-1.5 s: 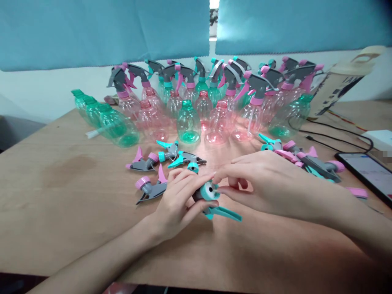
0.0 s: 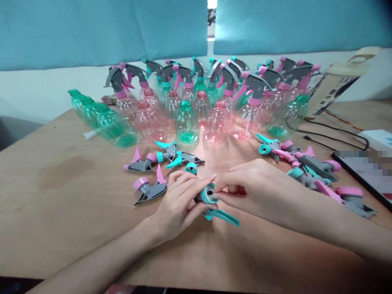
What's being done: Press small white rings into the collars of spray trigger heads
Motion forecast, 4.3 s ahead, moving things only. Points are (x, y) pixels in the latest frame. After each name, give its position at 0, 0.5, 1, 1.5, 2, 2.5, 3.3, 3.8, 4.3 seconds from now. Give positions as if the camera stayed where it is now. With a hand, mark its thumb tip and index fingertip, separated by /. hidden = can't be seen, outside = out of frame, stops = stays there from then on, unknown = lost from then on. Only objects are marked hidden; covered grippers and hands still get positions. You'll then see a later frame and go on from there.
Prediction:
teal and grey spray trigger head: (211, 204) (209, 204) (216, 206) (202, 190) (207, 190) (220, 227) (294, 178) (291, 182) (288, 188)
left hand: (217, 207)/(218, 182) (216, 206)/(218, 179) (209, 200)/(215, 187) (212, 197)/(208, 178) (208, 192)/(205, 176) (221, 209)/(208, 178) (214, 204)/(213, 200) (143, 194)/(141, 185) unknown
right hand: (222, 192)/(230, 206) (226, 194)/(239, 209) (216, 196)/(211, 204) (218, 190)/(215, 195) (211, 190)/(213, 188) (212, 210)/(207, 191) (275, 176)/(279, 173) (249, 181)/(251, 169) (208, 213)/(211, 210)

